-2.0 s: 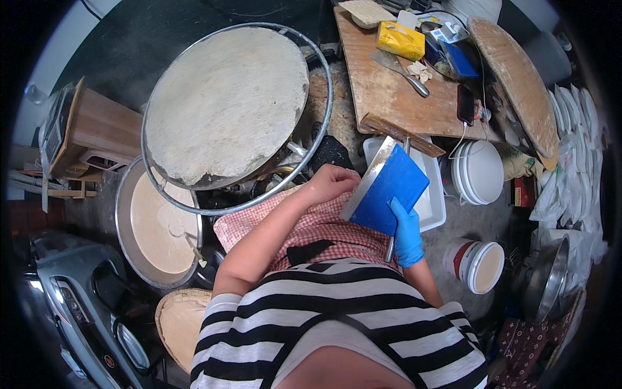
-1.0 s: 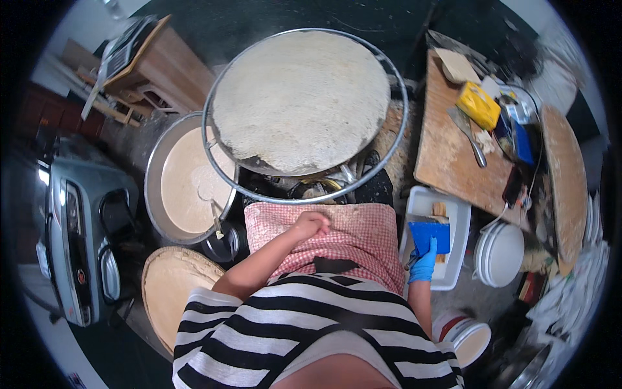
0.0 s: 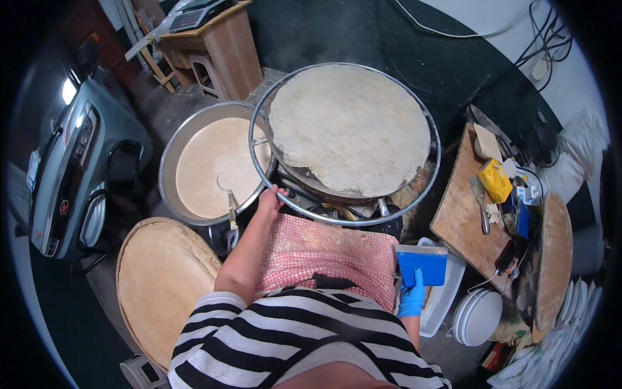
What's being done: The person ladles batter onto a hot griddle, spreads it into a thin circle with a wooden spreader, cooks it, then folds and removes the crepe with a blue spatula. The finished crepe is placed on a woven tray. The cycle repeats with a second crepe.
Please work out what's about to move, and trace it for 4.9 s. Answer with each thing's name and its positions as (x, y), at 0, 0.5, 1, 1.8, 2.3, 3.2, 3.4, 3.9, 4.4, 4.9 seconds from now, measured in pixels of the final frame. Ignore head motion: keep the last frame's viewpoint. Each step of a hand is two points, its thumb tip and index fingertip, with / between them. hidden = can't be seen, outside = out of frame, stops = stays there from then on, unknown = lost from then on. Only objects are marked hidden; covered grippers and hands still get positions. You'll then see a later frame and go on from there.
blue scraper spatula: (422, 265) (388, 234) (358, 212) (287, 179) (281, 170) (273, 163) (276, 161) (278, 153) (279, 143) (284, 133)
left hand: (275, 184)/(279, 187) (341, 228)/(344, 229) (280, 187)/(285, 191) (281, 188)/(284, 189) (330, 221)/(331, 221) (278, 183)/(283, 187) (314, 209)/(318, 215) (310, 206)/(316, 213) (301, 201)/(308, 207) (292, 196)/(301, 203)
right hand: (418, 271)/(417, 265) (388, 251)/(389, 241) (366, 235)/(367, 224) (306, 192)/(299, 181) (298, 179)/(295, 174) (293, 172)/(285, 163) (295, 170)/(289, 161) (297, 161)/(290, 153) (298, 151)/(292, 144) (303, 141)/(298, 134)

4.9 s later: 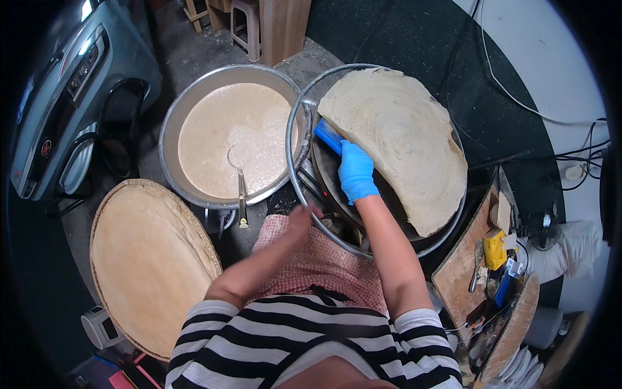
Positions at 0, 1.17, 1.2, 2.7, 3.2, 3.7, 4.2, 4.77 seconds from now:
blue scraper spatula: (330, 137) (349, 115) (350, 114) hidden hidden (395, 229) (445, 261) (440, 218)
large thin crepe: (398, 142) (412, 144) (412, 144) (417, 133) (404, 147) (405, 146) (368, 173) (228, 201)
left hand: (313, 203)/(319, 213) (331, 229)/(335, 238) (339, 237)/(341, 245) (310, 241)/(315, 246) (314, 232)/(313, 225) (359, 184)/(364, 179) (429, 197)/(425, 190) (133, 203)/(133, 194)
right hand: (349, 155)/(345, 144) (363, 129)/(362, 125) (365, 128)/(363, 124) (398, 137)/(402, 129) (392, 198)/(397, 186) (403, 252)/(406, 236) (432, 277)/(441, 267) (426, 240)/(440, 226)

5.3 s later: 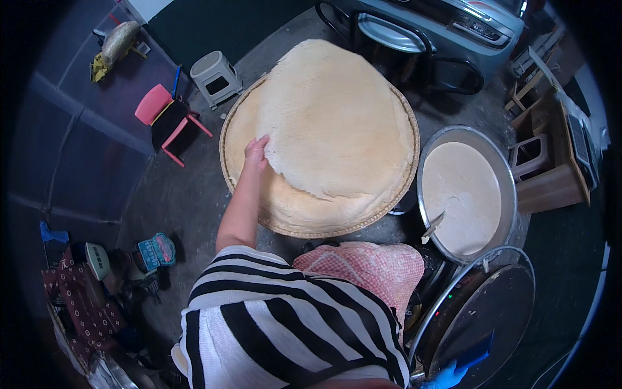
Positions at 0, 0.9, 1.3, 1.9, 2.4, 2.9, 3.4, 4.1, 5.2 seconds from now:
blue scraper spatula: (474, 352) (480, 322) (481, 325) (474, 332) (454, 358) (463, 314) (493, 341) (525, 344) outside
large thin crepe: (330, 122) (316, 146) (316, 147) (316, 145) (340, 135) stops
metal ladle: (436, 222) (436, 222) (436, 222) (436, 222) (436, 222) (436, 222) (436, 222) (439, 221) (430, 208)
left hand: (267, 135)/(267, 132) (231, 146)/(228, 145) (234, 152)/(225, 149) (259, 149)/(249, 141) (302, 163)/(294, 148) (370, 186)/(369, 172) (404, 244)/(411, 230) (414, 244)/(421, 232) (416, 220)/(421, 206)
right hand: (456, 358)/(465, 361) (463, 340)/(477, 334) (465, 343)/(477, 338) (458, 349)/(471, 344) (435, 369)/(447, 367) (449, 330)/(458, 323) (477, 355)/(483, 347) (512, 350)/(521, 343) (333, 379)/(322, 372)

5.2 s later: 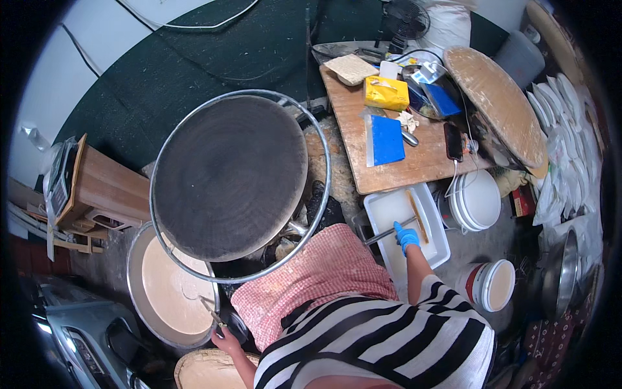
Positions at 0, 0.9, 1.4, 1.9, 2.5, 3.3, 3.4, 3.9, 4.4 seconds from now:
wooden T-shaped spreader: (416, 217) (402, 218) (399, 220) (397, 224) (400, 218) (415, 216) (417, 219) (413, 234) (395, 223)
metal ladle: (208, 309) (208, 295) (186, 295) (197, 298) (201, 288) (204, 289) (201, 292) (190, 300) (190, 304)
left hand: (222, 327)/(212, 329) (208, 301)/(214, 299) (201, 317)/(199, 315) (208, 317)/(213, 318) (208, 299)/(211, 301) (209, 314)/(213, 307) (206, 316)/(210, 309) (194, 322)/(199, 315) (193, 327)/(198, 319)
right hand: (395, 222)/(398, 236) (413, 225)/(409, 229) (407, 226)/(410, 234) (392, 217)/(395, 225) (418, 222)/(422, 229) (426, 226)/(426, 234) (425, 228)/(424, 237) (414, 241)/(414, 251) (407, 236)/(410, 246)

